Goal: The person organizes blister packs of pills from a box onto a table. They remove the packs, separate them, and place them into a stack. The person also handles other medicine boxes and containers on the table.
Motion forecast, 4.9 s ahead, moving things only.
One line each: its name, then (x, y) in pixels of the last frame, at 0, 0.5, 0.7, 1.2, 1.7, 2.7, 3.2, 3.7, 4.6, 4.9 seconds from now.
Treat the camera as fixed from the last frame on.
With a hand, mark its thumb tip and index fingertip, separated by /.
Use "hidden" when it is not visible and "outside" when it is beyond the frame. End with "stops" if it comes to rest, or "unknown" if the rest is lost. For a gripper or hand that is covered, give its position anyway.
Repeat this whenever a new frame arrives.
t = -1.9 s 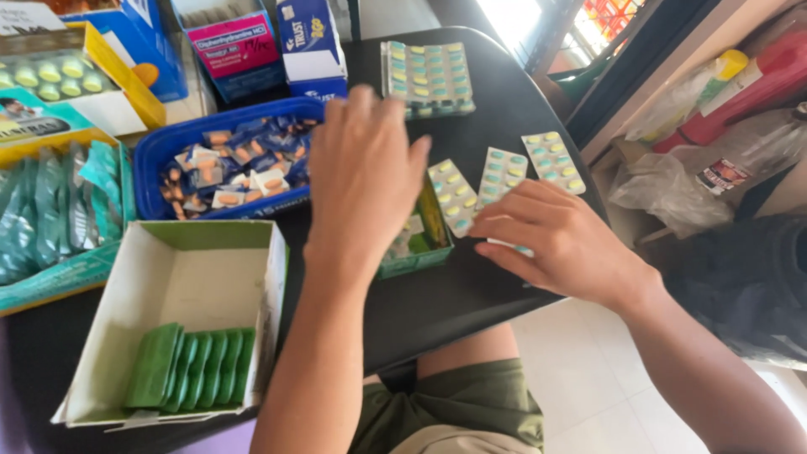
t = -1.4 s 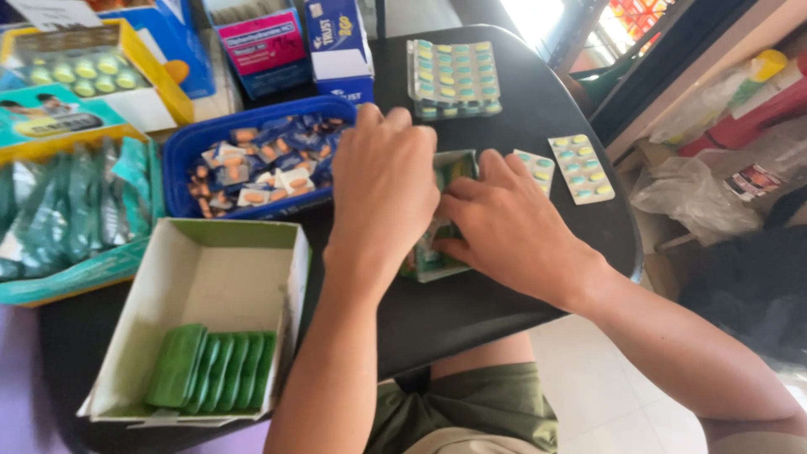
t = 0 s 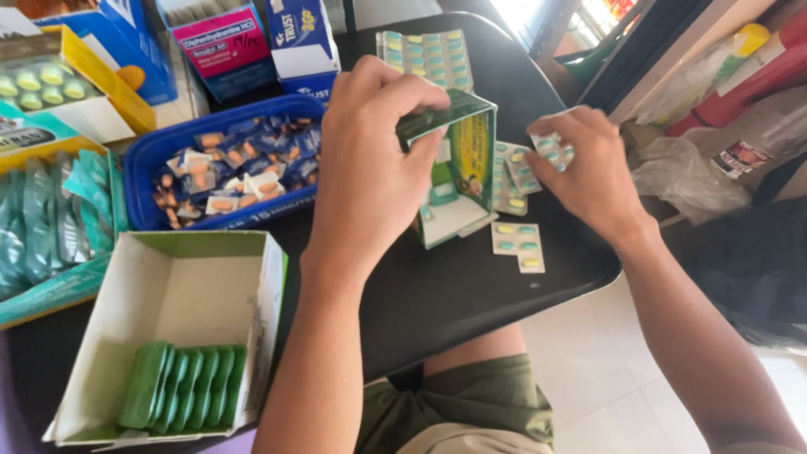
small green and yellow medicine box: (451, 169) (434, 142) (434, 146) (438, 171) (435, 237) (421, 228) stops
blister strip of yellow and teal pills: (460, 193) (460, 193) (460, 193) (460, 193) (460, 193) (444, 199) (437, 207) (433, 199) (573, 124) (565, 142)
blister strip of mostly teal pills: (507, 183) (507, 183) (507, 183) (507, 183) (507, 183) (479, 161) (448, 183) (430, 189) (570, 121) (565, 141)
single-pill blister piece: (550, 149) hidden hidden hidden hidden hidden hidden (534, 163) stops
left hand: (441, 129)/(438, 107) (420, 110)/(412, 90) (416, 113)/(408, 98) (419, 121)/(418, 108) (430, 177)/(429, 167) (459, 219)/(413, 223) (419, 224)/(401, 224) (417, 224)/(399, 225) (420, 226)/(400, 228) (450, 224)/(466, 218)
right hand: (532, 151)/(535, 128) (425, 251)/(422, 199) (434, 233)/(430, 202) (439, 248)/(432, 232) (533, 150)/(533, 133) (483, 206)/(476, 184) (452, 208)/(461, 166) (428, 224)/(428, 174) (561, 147)/(587, 105) (549, 166)/(582, 125)

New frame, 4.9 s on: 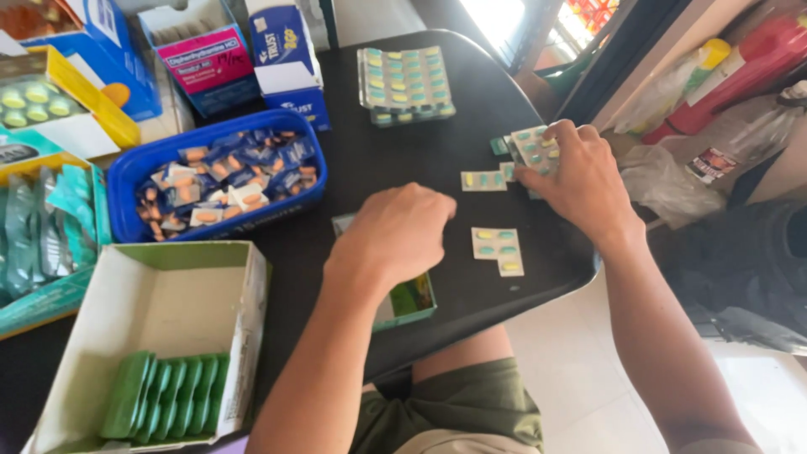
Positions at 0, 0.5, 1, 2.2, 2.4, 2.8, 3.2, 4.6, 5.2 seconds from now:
stack of large blister packs: (406, 83) (406, 83) (416, 76) (403, 77) (410, 70) (427, 53) (419, 68) (421, 90) (400, 102)
blister strip of yellow and teal pills: (536, 149) (540, 145) (436, 163) (438, 175) (438, 175) (438, 175) (438, 175) (438, 175) (432, 185)
blister strip of mostly teal pills: (535, 148) (539, 144) (435, 160) (437, 172) (437, 172) (437, 172) (437, 172) (437, 172) hidden
blister strip of yellow and teal pills: (531, 159) (545, 150) hidden hidden hidden hidden hidden hidden hidden
left hand: (427, 230)/(442, 223) (463, 215)/(462, 195) (412, 94)/(383, 64) (405, 103)/(357, 67) (406, 109)/(346, 52) (412, 96)/(388, 39) (412, 104)/(385, 58) (434, 110)/(378, 82) (441, 160)/(398, 119)
right hand: (522, 172)/(551, 133) (530, 168)/(553, 130) (436, 192)/(448, 143) (408, 92)/(441, 99) (414, 90)/(444, 70) (423, 90)/(438, 25) (426, 106)/(437, 44) (433, 94)/(450, 47) (440, 182)/(435, 161)

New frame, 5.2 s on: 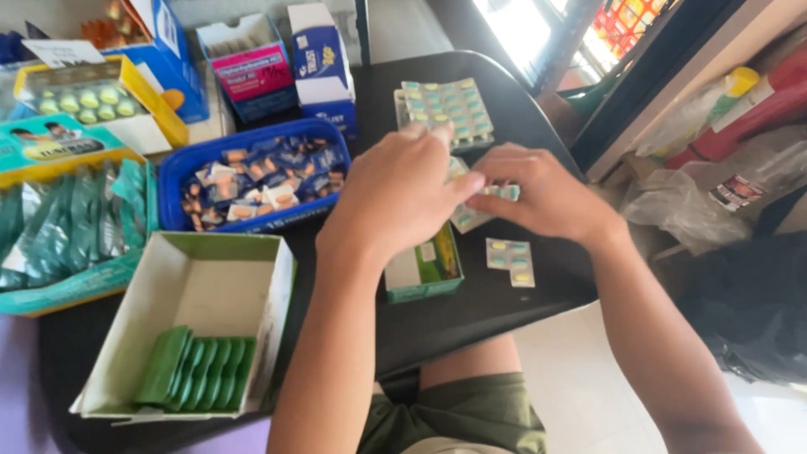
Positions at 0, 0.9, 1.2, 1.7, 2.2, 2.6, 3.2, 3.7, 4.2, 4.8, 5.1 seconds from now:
small green and yellow medicine box: (422, 262) (424, 232) (500, 164) (585, 141) (594, 150) (608, 144) (595, 138) (567, 146) (571, 145) (568, 149) (590, 145)
blister strip of yellow and teal pills: (464, 202) hidden hidden (443, 193) stops
left hand: (480, 178)/(441, 138) (398, 308)/(404, 299) (467, 249)/(465, 234) (548, 126)/(558, 95) (543, 138)/(549, 111) (546, 145)/(550, 131) (593, 157)/(587, 114) (586, 166)/(577, 137) (590, 172)/(581, 135) (592, 151)/(569, 125) (594, 139)/(575, 146)
right hand: (475, 199)/(471, 179) (439, 252)/(434, 164) (540, 195)/(490, 168) (571, 154)/(596, 110) (587, 163)/(606, 124) (626, 143)/(636, 112) (661, 155)/(625, 131) (633, 171)/(614, 127) (638, 174)/(616, 131) (630, 174)/(616, 123) (654, 161)/(630, 123)

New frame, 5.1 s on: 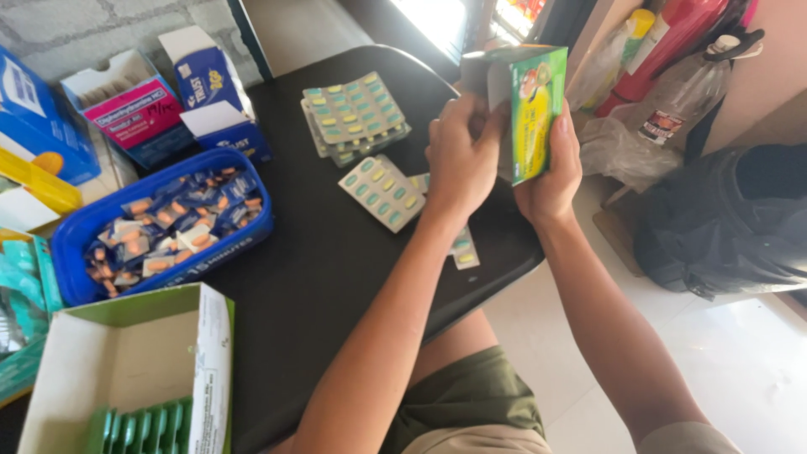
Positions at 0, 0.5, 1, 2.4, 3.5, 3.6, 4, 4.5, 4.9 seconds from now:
small green and yellow medicine box: (517, 111) (535, 94) (510, 111) (539, 108) (579, 83) (540, 111) (493, 134) (523, 111) (595, 71)
left hand: (506, 107)/(492, 117) (484, 88)/(482, 104) (475, 105)/(460, 121) (492, 120)/(487, 102) (496, 96)/(479, 68) (537, 117)/(483, 67) (489, 93)/(436, 86) (460, 78)/(437, 70) (475, 84)/(438, 60)
right hand: (566, 117)/(538, 84) (582, 91)/(571, 73) (540, 100)/(541, 79) (574, 92)/(587, 67) (623, 89)/(567, 68) (592, 96)/(548, 81) (518, 221)/(533, 82) (569, 138)/(571, 86) (616, 91)/(638, 34)

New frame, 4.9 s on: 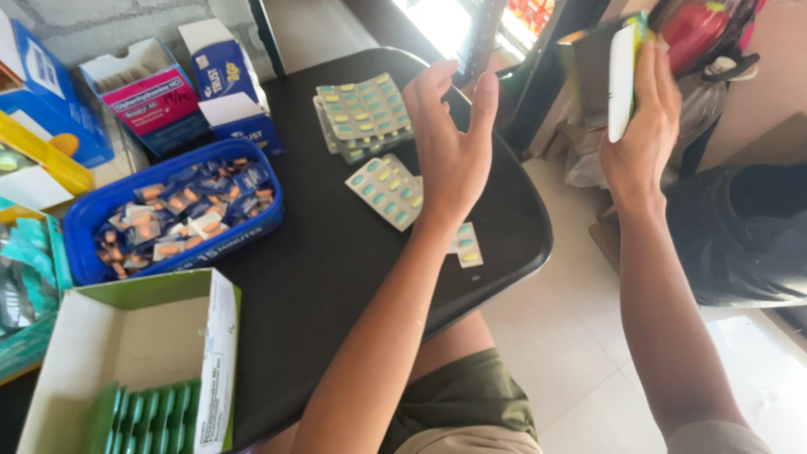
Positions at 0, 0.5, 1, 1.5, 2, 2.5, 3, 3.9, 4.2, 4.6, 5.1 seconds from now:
small green and yellow medicine box: (608, 78) (574, 101) (545, 143) (389, 280) (398, 273) (394, 278) (394, 282) (389, 290) (385, 286) (388, 286) (402, 290)
left hand: (493, 85)/(456, 60) (482, 87)/(459, 73) (520, 91)/(488, 68) (307, 254)/(324, 218) (349, 268)/(340, 231) (344, 268)/(346, 232) (363, 288)/(348, 230) (356, 308)/(355, 236) (357, 302)/(347, 234) (357, 303)/(350, 236) (367, 302)/(353, 245)
right hand: (627, 99)/(653, 43) (597, 104)/(596, 94) (611, 110)/(616, 60) (426, 244)/(376, 209) (423, 227)/(400, 211) (428, 259)/(391, 256) (425, 304)/(411, 287) (407, 314)/(403, 287) (406, 298)/(409, 283) (405, 315)/(394, 307) (425, 289)/(402, 225)

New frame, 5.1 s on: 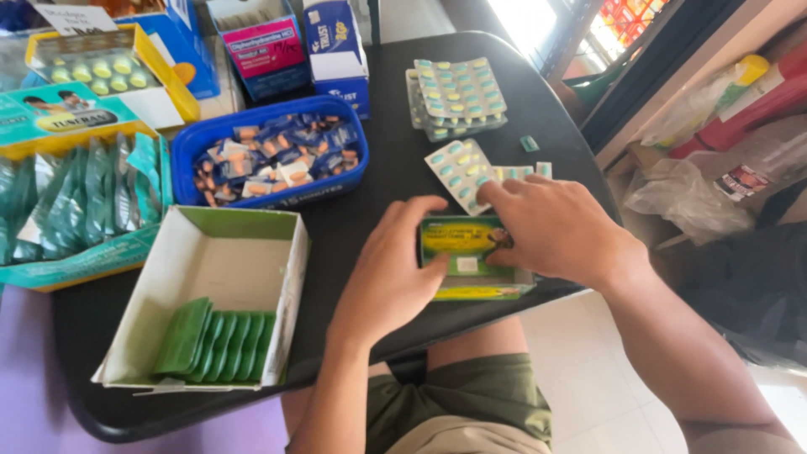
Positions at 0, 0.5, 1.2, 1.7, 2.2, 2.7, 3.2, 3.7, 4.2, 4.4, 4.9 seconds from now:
small green and yellow medicine box: (474, 257) (472, 270) (454, 271) (458, 264) (451, 269) (442, 274) (444, 276) (443, 276) (444, 277) (446, 277) (461, 280)
left hand: (444, 259)/(441, 204) (427, 235)/(427, 238) (422, 253)/(420, 242) (419, 247)/(413, 234) (417, 243)/(411, 231) (406, 242)/(413, 234) (412, 263)/(419, 240) (419, 257)/(422, 248) (413, 254)/(416, 252) (417, 236)/(415, 242) (421, 260)/(422, 239)
right hand: (493, 263)/(483, 197) (479, 237)/(474, 216) (469, 264)/(456, 204) (467, 239)/(447, 204) (449, 232)/(448, 215) (455, 265)/(442, 249) (453, 262)/(461, 264) (469, 272)/(449, 275) (465, 272)/(442, 275) (464, 264)/(450, 262) (461, 262)/(445, 207)

